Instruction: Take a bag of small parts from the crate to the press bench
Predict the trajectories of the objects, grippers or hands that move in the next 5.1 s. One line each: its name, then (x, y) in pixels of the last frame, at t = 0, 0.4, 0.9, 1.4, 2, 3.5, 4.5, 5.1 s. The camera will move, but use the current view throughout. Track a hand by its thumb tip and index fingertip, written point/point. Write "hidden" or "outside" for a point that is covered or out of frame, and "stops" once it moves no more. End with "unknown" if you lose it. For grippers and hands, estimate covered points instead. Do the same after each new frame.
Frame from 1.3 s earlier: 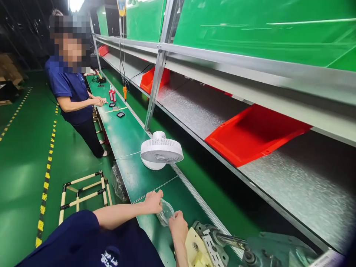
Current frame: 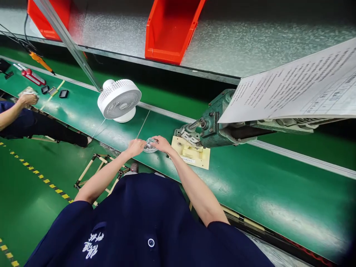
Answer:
clear plastic bag of small parts: (150, 145) (147, 146) (135, 143) (135, 145) (138, 144) (146, 151) (155, 144) (152, 147)
left hand: (142, 142)/(143, 148) (138, 140)/(142, 140) (126, 139)/(130, 139) (124, 143)/(126, 143) (127, 143)/(127, 136) (146, 143)/(150, 143) (145, 143)/(147, 141) (143, 147)/(143, 149)
right hand: (152, 143)/(151, 141) (152, 143)/(150, 142) (161, 141)/(158, 137) (145, 143)/(141, 141) (145, 143)/(143, 146) unknown

